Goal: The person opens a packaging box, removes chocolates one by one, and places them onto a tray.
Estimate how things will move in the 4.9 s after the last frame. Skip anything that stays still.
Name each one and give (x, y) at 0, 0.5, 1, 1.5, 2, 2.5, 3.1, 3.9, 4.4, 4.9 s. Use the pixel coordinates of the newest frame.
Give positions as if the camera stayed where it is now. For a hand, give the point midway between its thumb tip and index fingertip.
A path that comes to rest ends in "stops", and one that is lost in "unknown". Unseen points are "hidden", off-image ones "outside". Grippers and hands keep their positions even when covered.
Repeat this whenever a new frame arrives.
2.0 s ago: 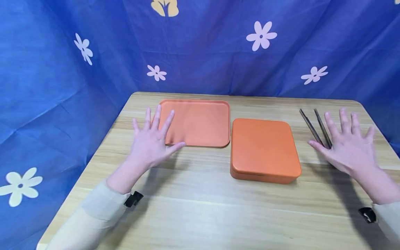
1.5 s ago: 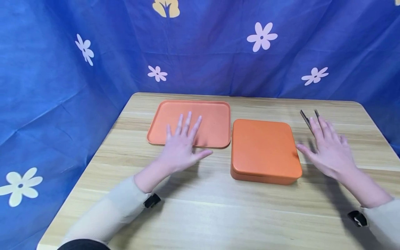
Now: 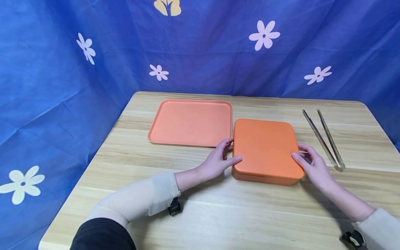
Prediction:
orange square box lid: (267, 147) (267, 147) (267, 147) (267, 147) (267, 146) (267, 147) (267, 148) (267, 145) (264, 136) (266, 130)
right hand: (286, 150) (283, 151) (284, 151) (285, 150) (286, 150) (286, 149) (287, 148) (286, 142) (286, 132) (289, 125)

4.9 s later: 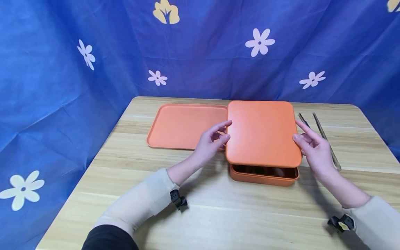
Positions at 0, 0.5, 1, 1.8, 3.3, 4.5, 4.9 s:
orange square box lid: (262, 133) (266, 129) (262, 124) (272, 105) (262, 94) (258, 109) (256, 113)
left hand: (220, 129) (216, 123) (216, 120) (222, 105) (225, 90) (228, 111) (226, 113)
right hand: (285, 128) (283, 130) (284, 124) (292, 104) (279, 89) (269, 110) (268, 115)

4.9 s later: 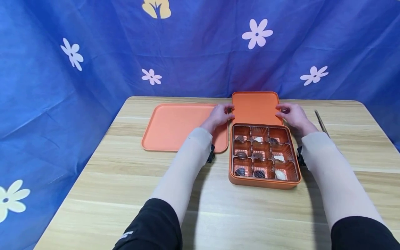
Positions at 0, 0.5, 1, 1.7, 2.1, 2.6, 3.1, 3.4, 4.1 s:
metal tongs: (322, 124) (322, 124) (322, 124) (322, 124) (322, 124) (331, 138) (329, 134) (326, 132) (329, 112)
left hand: (225, 111) (224, 111) (224, 111) (222, 125) (224, 136) (224, 140) unknown
right hand: (267, 110) (266, 112) (273, 104) (296, 116) (310, 123) (313, 132) (314, 134) (313, 133) (320, 121)

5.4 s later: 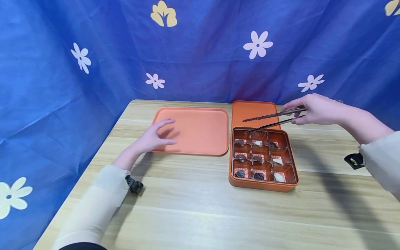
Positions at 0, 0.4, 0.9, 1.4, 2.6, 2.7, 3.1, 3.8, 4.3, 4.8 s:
metal tongs: (288, 117) (278, 119) (272, 119) (265, 119) (263, 118) (263, 119) (266, 119) (276, 113) (268, 98) (225, 98)
brown oval chocolate: (240, 142) (240, 142) (240, 142) (240, 142) (241, 142) (241, 142) (241, 141) (245, 135) (235, 120) (201, 116)
left hand: (165, 131) (148, 135) (144, 136) stops
right hand: (277, 117) (268, 119) (262, 119) (255, 120) (255, 119) (255, 119) (255, 120) (263, 116) (255, 100) (215, 97)

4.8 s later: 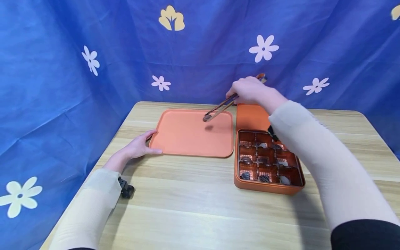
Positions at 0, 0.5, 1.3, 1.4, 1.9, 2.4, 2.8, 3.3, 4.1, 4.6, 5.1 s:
metal tongs: (231, 100) (204, 105) (202, 109) (204, 107) (227, 106) (273, 107) (298, 117) (299, 120) (289, 123) (303, 114) (284, 103)
brown oval chocolate: (207, 118) (182, 118) (179, 122) stops
white heart-shaped chocolate: (263, 145) (263, 145) (263, 145) (263, 145) (263, 145) (263, 145) (263, 145) (263, 145) (264, 144) (267, 135) (248, 122)
right hand: (221, 99) (194, 104) (189, 110) (191, 108) (215, 106) (260, 108) (285, 118) (286, 123) (276, 127) (288, 117) (271, 104)

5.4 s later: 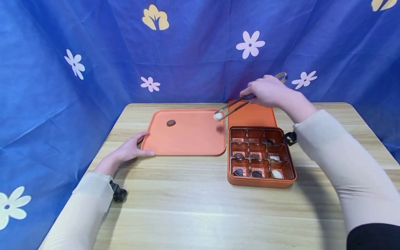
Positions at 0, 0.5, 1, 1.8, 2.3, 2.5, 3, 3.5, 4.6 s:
metal tongs: (248, 99) (220, 102) (207, 106) (210, 104) (247, 102) (266, 110) (315, 114) (312, 121) (311, 120)
white heart-shaped chocolate: (218, 116) (196, 116) (185, 120) stops
right hand: (236, 98) (209, 102) (195, 106) (199, 105) (236, 101) (253, 111) (298, 117) (297, 124) (296, 122)

